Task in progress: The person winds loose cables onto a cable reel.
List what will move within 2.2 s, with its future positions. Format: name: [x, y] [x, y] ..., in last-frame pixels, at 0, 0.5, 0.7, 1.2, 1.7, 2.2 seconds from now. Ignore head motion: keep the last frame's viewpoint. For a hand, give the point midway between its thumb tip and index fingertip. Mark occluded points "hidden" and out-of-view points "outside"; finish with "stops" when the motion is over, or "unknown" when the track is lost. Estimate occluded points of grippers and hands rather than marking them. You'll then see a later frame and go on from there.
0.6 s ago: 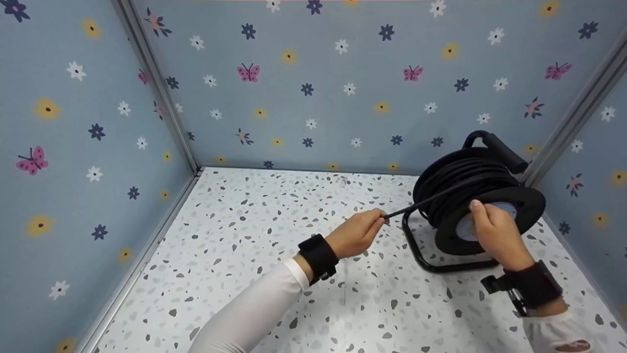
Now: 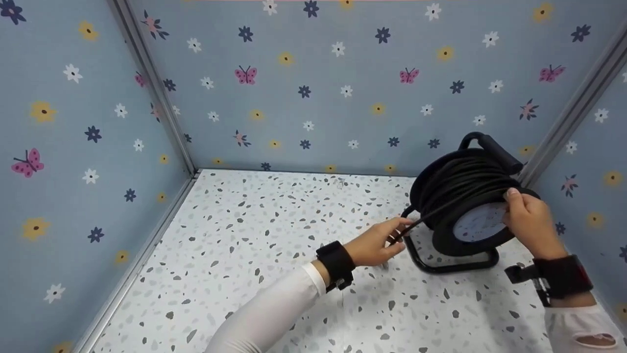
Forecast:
black cable with white plug: [404, 230] [412, 236] [421, 225] [420, 211] [444, 183] [479, 169]
left hand: [401, 230] [369, 239] [340, 243] [318, 259] stops
right hand: [501, 198] [522, 204] [523, 212] [510, 234] [479, 249] [453, 250]

